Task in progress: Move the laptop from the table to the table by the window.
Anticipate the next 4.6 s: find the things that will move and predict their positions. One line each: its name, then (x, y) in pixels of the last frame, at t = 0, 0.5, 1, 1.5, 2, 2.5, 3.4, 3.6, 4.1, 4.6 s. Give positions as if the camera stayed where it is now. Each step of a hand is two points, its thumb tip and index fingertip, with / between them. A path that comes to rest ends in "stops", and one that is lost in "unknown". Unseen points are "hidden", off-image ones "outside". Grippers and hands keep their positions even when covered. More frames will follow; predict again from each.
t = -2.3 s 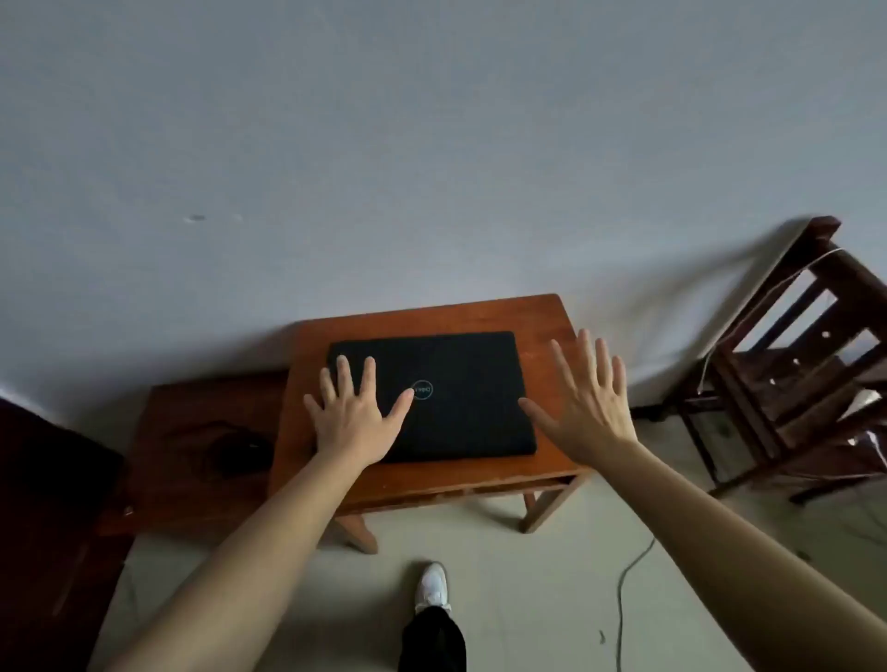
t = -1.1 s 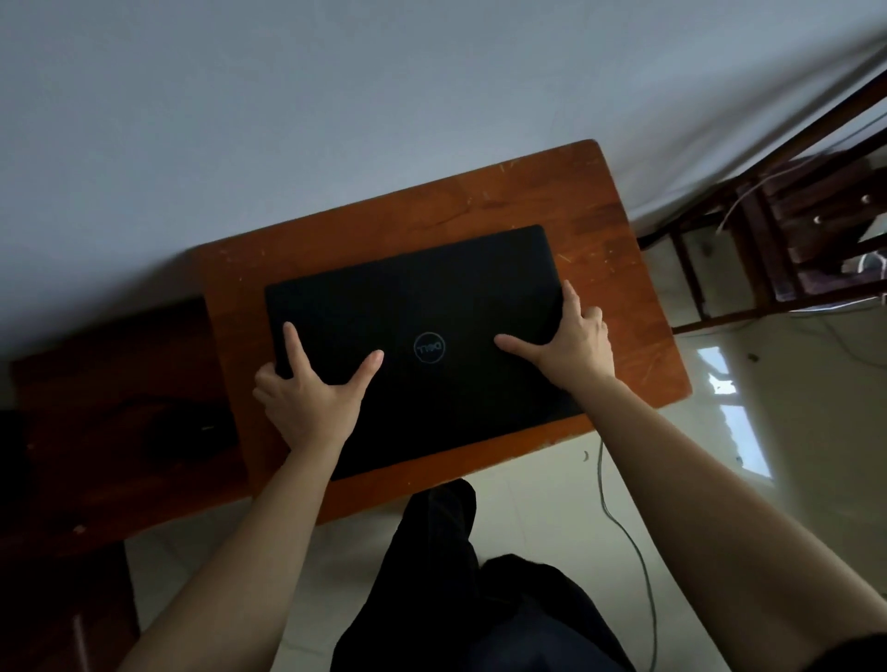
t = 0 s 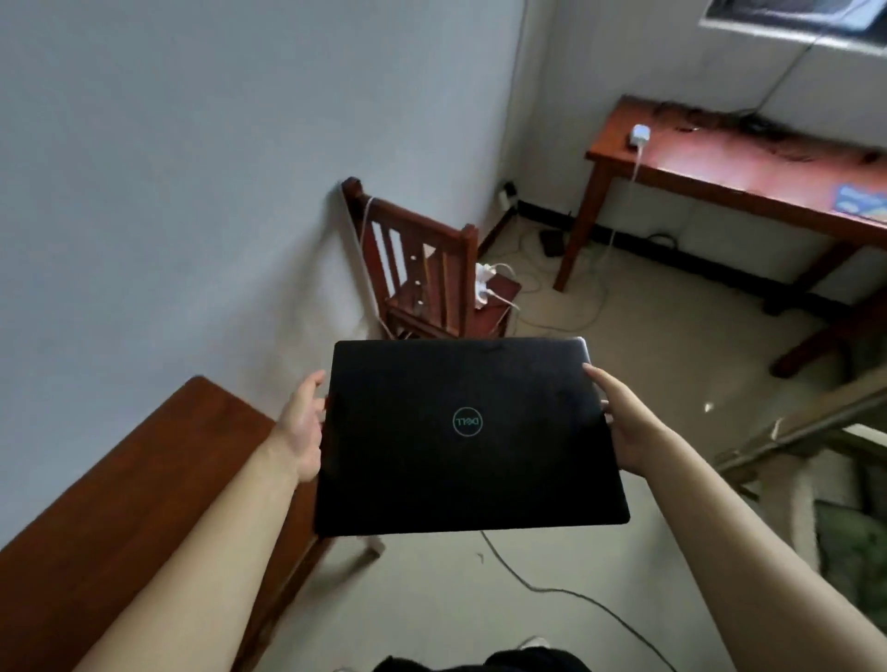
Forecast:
black Dell laptop: (467, 432) (675, 376) (701, 276) (749, 229) (794, 171) (768, 155) (760, 158) (759, 159) (757, 162) (753, 166)
left hand: (328, 370)/(357, 393) (562, 275)/(565, 315) (629, 200)/(626, 235) (695, 160)/(692, 194) (732, 116)/(732, 144) (728, 116)/(722, 136) (721, 125)/(729, 132) (722, 123)/(728, 135) (722, 122)/(724, 138) (723, 120)/(702, 146)
right hand: (580, 369)/(563, 396) (876, 328)/(791, 373) (864, 244)/(805, 286) outside/(837, 245) outside/(861, 167) (846, 130)/(820, 151) (823, 132)/(804, 168) (821, 135)/(806, 169) (821, 138)/(809, 175) (808, 145)/(812, 180)

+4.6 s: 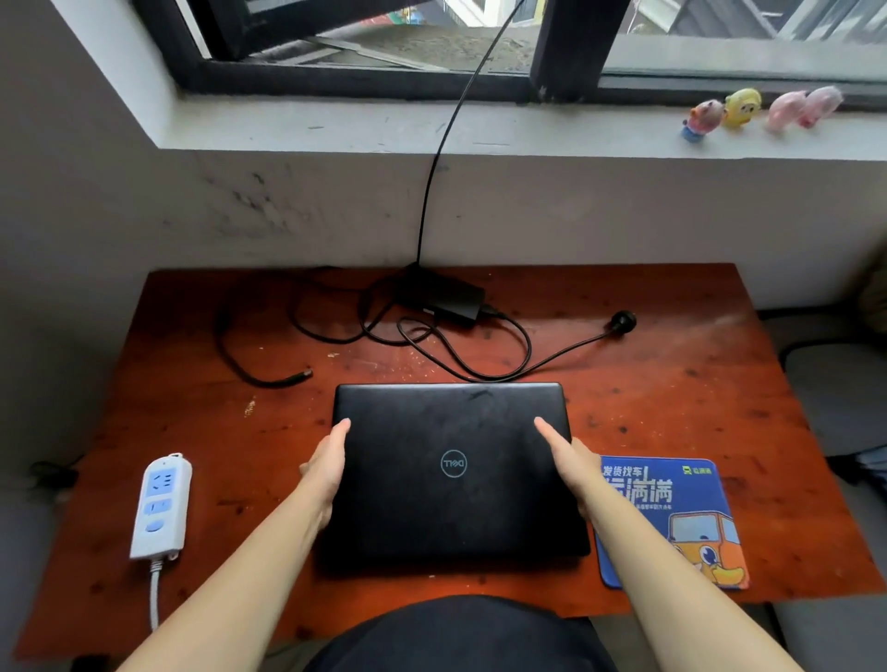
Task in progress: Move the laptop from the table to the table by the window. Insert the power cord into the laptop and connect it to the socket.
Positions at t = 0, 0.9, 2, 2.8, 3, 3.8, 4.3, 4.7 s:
left hand: (346, 415)/(344, 437) (291, 400)/(274, 371) (305, 403)/(318, 393) (303, 416)/(322, 400) (303, 412)/(320, 394) (315, 395)/(320, 379) (302, 393)/(306, 404) (303, 394)/(309, 406)
right hand: (536, 416)/(567, 439) (369, 470)/(387, 393) (362, 501)/(384, 393) stops

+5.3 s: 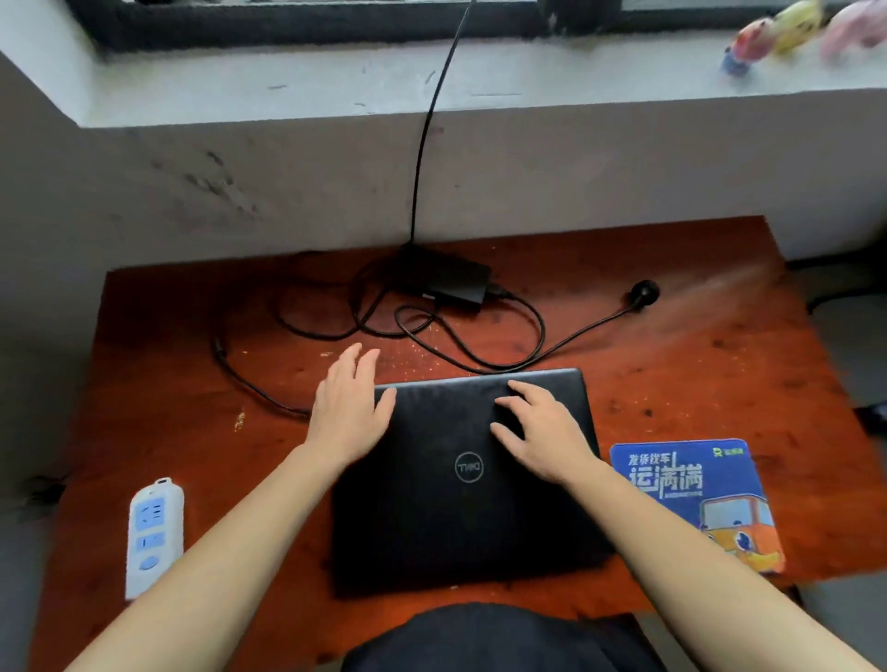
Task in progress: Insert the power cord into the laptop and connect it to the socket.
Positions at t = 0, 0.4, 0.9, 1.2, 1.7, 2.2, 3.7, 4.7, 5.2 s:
black power cord with adapter: (441, 277) (441, 277) (441, 275) (437, 285) (403, 326) (427, 307) (381, 320) stops
white and blue power strip: (154, 538) (154, 538) (154, 538) (154, 538) (164, 544) (180, 520) (151, 516) (150, 496) (143, 489)
left hand: (389, 387)/(370, 350) (482, 381)/(461, 357) (436, 372)/(425, 381) (361, 435)/(355, 442) (91, 562)/(94, 562) (165, 582)/(127, 563) (97, 630)/(2, 600) (58, 636)/outside (56, 630)/outside
right hand: (494, 424)/(498, 397) (599, 324)/(608, 334) (598, 263)/(572, 265) (492, 288)/(467, 301) (189, 514)/(179, 492) (189, 512)/(183, 500) (90, 606)/(96, 578) (78, 571)/(125, 557) (59, 575)/(114, 567)

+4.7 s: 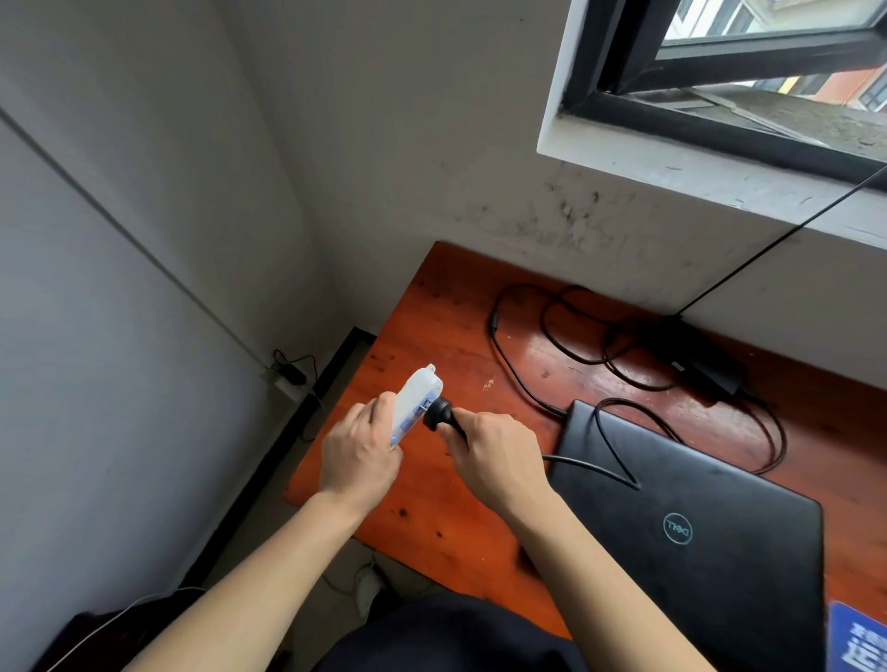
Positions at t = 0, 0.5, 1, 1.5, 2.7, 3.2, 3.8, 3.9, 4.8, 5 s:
black power cord with adapter: (699, 360) (701, 366) (707, 372) (711, 386) (715, 379) (699, 357) (686, 341) (686, 337) (677, 347) (669, 368)
white and blue power strip: (413, 403) (416, 395) (419, 406) (398, 431) (433, 401) (451, 391) (404, 383) (391, 389) (405, 375) (398, 375)
left hand: (383, 456)/(386, 406) (390, 450)/(389, 409) (425, 450)/(410, 409) (395, 383)/(420, 431) (442, 461)/(431, 424) (452, 421)/(437, 428) (421, 396)/(395, 395) (411, 397)/(385, 399) (407, 375)/(386, 343) (397, 374)/(378, 336)
right hand: (445, 418)/(459, 428) (441, 414)/(465, 429) (447, 419)/(472, 434) (423, 453)/(455, 463) (462, 414)/(478, 418) (522, 428)/(536, 409) (543, 398)/(539, 402) (550, 353)/(547, 352) (548, 367)/(563, 350) (507, 376)/(531, 343)

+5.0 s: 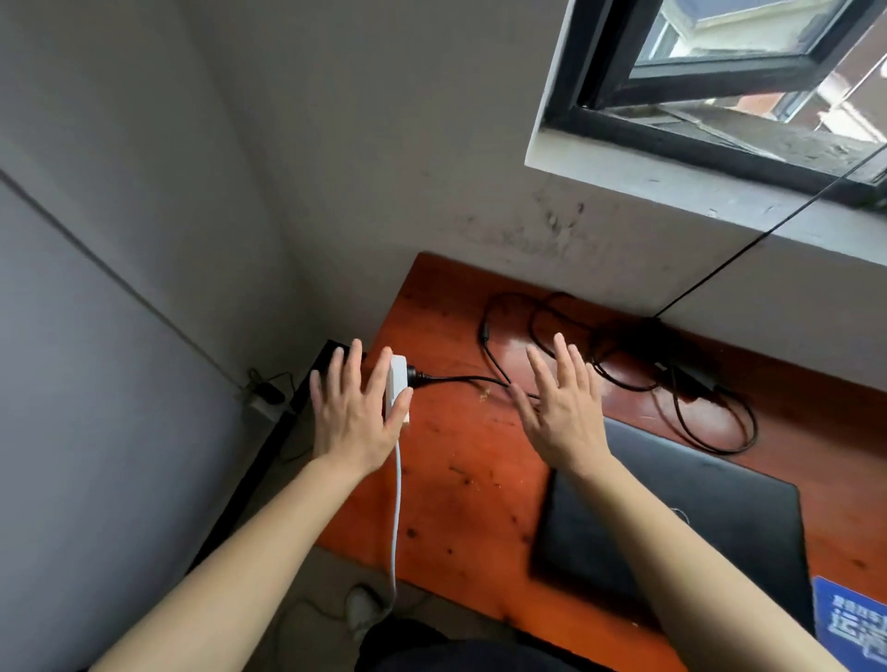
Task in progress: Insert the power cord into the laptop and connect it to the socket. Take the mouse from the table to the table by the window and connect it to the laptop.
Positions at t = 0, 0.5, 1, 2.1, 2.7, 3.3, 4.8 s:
left hand: (406, 390)/(382, 352) (330, 591)/(249, 561) unknown
right hand: (515, 387)/(534, 352) (431, 465)/(426, 393) unknown

